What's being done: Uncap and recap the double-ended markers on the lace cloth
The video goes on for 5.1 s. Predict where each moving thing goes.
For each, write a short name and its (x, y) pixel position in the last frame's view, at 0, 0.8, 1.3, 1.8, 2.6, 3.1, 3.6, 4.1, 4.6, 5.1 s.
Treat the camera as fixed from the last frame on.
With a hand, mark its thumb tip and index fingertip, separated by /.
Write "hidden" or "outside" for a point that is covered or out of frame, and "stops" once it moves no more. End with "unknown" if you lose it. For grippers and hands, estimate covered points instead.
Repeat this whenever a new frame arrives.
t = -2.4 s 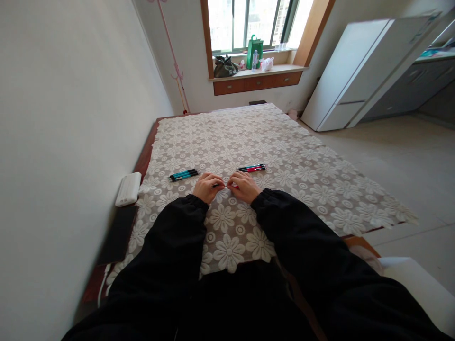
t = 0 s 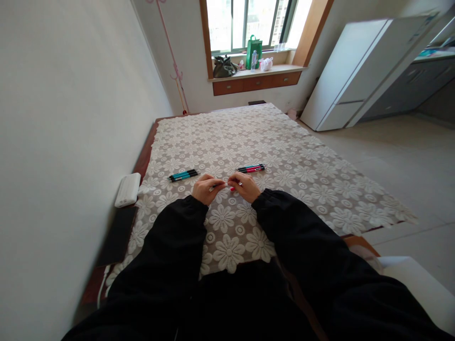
red and black pen: (232, 189) (232, 188) (232, 188) (233, 189) (235, 188) (232, 184) (231, 184) (235, 177) (235, 181) hidden
right hand: (229, 182)/(229, 184) (228, 184)/(228, 183) (228, 183)/(227, 183) (228, 182)/(229, 184) (235, 189)/(232, 187) (230, 185)/(230, 185) (228, 187)/(227, 186) (235, 174)/(236, 171) (233, 182)/(233, 179) (240, 178)/(236, 177)

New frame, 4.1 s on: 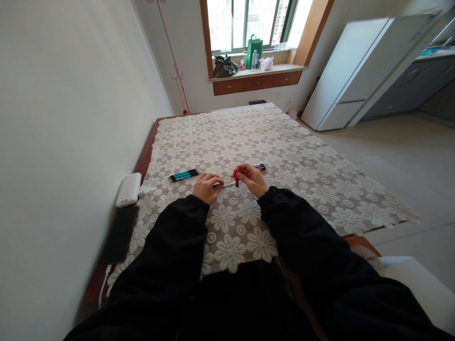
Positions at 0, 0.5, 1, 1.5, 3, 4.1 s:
right hand: (236, 174)/(237, 171) (234, 182)/(234, 179) (241, 178)/(237, 177) (238, 184)/(238, 185) (234, 183)/(235, 184) (237, 185)/(228, 174)

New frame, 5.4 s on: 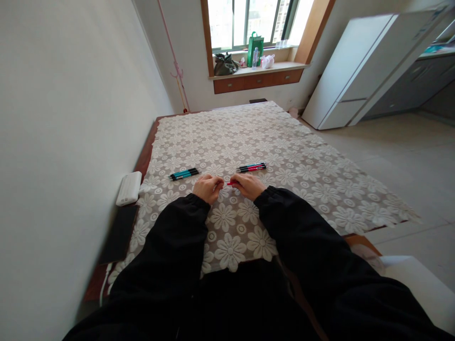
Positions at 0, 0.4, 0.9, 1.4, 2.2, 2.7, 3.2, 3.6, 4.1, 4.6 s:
red and black pen: (232, 184) (231, 182) (231, 180) (230, 183) (233, 182) (237, 176) (238, 176) (235, 178) stops
left hand: (221, 184)/(222, 184) (221, 185)/(222, 186) (218, 185)/(220, 184) (219, 185)/(219, 185) (226, 185)/(221, 170) (214, 180)/(217, 177) (215, 180)/(217, 177) (218, 181)/(220, 178) (222, 183)/(224, 180) (223, 182)/(224, 180)
right hand: (232, 185)/(230, 184) (232, 184)/(231, 182) (231, 183)/(234, 181) (229, 185)/(231, 184) (232, 185)/(227, 184) (236, 177)/(232, 177) (238, 177)/(233, 177) (235, 180)/(231, 179) (232, 182)/(227, 180) (232, 184)/(230, 180)

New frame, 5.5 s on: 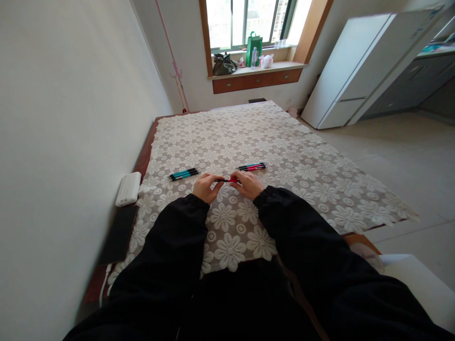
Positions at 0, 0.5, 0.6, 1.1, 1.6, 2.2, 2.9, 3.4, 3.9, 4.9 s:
red and black pen: (232, 180) (232, 181) (233, 181) (232, 180) (232, 178) (234, 179) (251, 170) stops
teal and black pen: (185, 175) (185, 175) (185, 175) (185, 175) (185, 175) (185, 175) (185, 175) (175, 178) (177, 177) (204, 174)
black pen grip cap: (223, 180) (224, 181) (225, 181) (225, 180) (225, 178) (227, 180) (243, 172) stops
left hand: (223, 183)/(224, 180) (222, 183)/(222, 179) (223, 183)/(222, 179) (220, 179)/(220, 184) (220, 179)/(220, 182) (222, 182)/(222, 181) (205, 176)/(205, 171) (198, 178)/(199, 173) (196, 177)/(198, 172) (208, 176)/(214, 172)
right hand: (230, 183)/(230, 181) (229, 184)/(231, 183) (230, 185)/(231, 183) (231, 181)/(231, 181) (231, 180)/(231, 180) (233, 181)/(232, 182) (250, 171)/(249, 171) (252, 171)/(250, 171) (252, 171)/(250, 171) (245, 169)/(244, 170)

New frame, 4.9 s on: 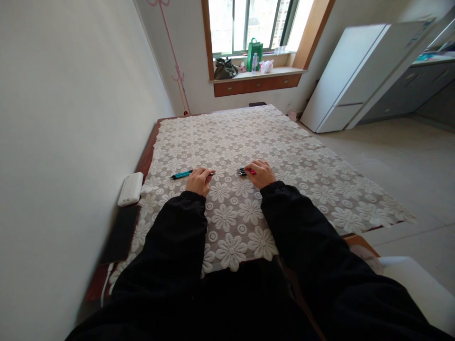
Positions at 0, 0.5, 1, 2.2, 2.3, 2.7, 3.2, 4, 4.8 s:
teal and black pen: (207, 174) (223, 178) (229, 175) (230, 185) stops
left hand: (210, 177)/(215, 173) (213, 171)/(208, 170) (217, 175)/(211, 175) (223, 187)/(223, 185) (223, 187)/(224, 186) (222, 184)/(220, 191) (224, 184)/(223, 187) (227, 188)/(225, 186) (228, 189)/(226, 185)
right hand: (246, 170)/(245, 171) (237, 179)/(236, 172) (235, 183)/(234, 178) (233, 186)/(235, 188) (233, 187)/(235, 188) (232, 186)/(234, 187) stops

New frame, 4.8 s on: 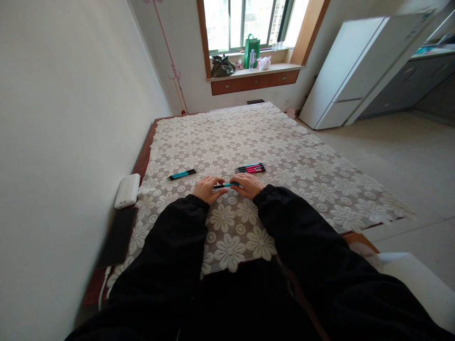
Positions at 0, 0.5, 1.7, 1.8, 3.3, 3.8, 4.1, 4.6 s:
teal and black pen: (227, 185) (231, 183) (235, 184) (238, 183) (238, 182) stops
left hand: (227, 189)/(224, 185) (222, 186)/(222, 185) (212, 183)/(220, 181) (212, 183)/(220, 181) (214, 185)/(220, 181) (215, 182)/(217, 181) (215, 181)/(216, 180) (223, 190)/(223, 190)
right hand: (231, 187)/(230, 186) (233, 185)/(231, 183) (236, 184)/(232, 184) (239, 182)/(235, 183) (239, 184)/(239, 185) stops

